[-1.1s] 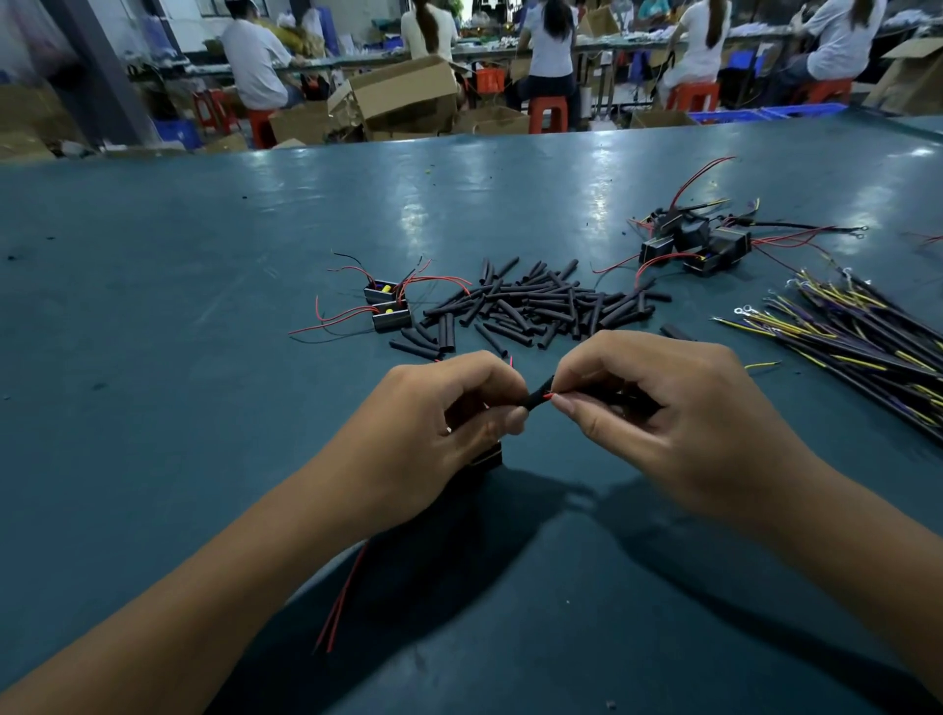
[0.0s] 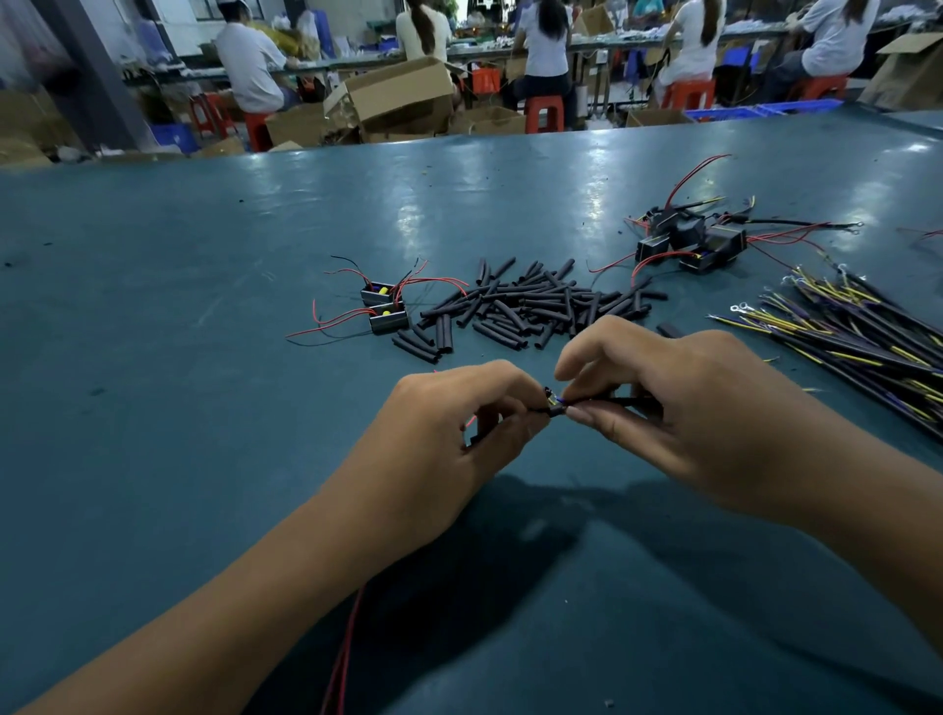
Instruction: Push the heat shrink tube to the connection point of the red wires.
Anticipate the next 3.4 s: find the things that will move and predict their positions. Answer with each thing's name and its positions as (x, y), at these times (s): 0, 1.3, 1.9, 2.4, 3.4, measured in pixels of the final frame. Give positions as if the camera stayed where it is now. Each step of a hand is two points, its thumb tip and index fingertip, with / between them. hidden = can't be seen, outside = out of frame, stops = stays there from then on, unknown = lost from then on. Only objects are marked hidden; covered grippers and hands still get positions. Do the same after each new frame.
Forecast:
wire harness with black modules, red leads and heat shrink tubing: (556, 405) (537, 416) (547, 416) (540, 422) (612, 172)
left hand: (535, 413)/(538, 411) (522, 418)/(522, 416) (536, 413)/(540, 411) (549, 438)/(540, 421) (689, 69)/(667, 93)
right hand: (571, 416)/(565, 383) (561, 415)/(554, 410) (565, 416)/(572, 406) (561, 417)/(560, 383) (616, 324)/(639, 329)

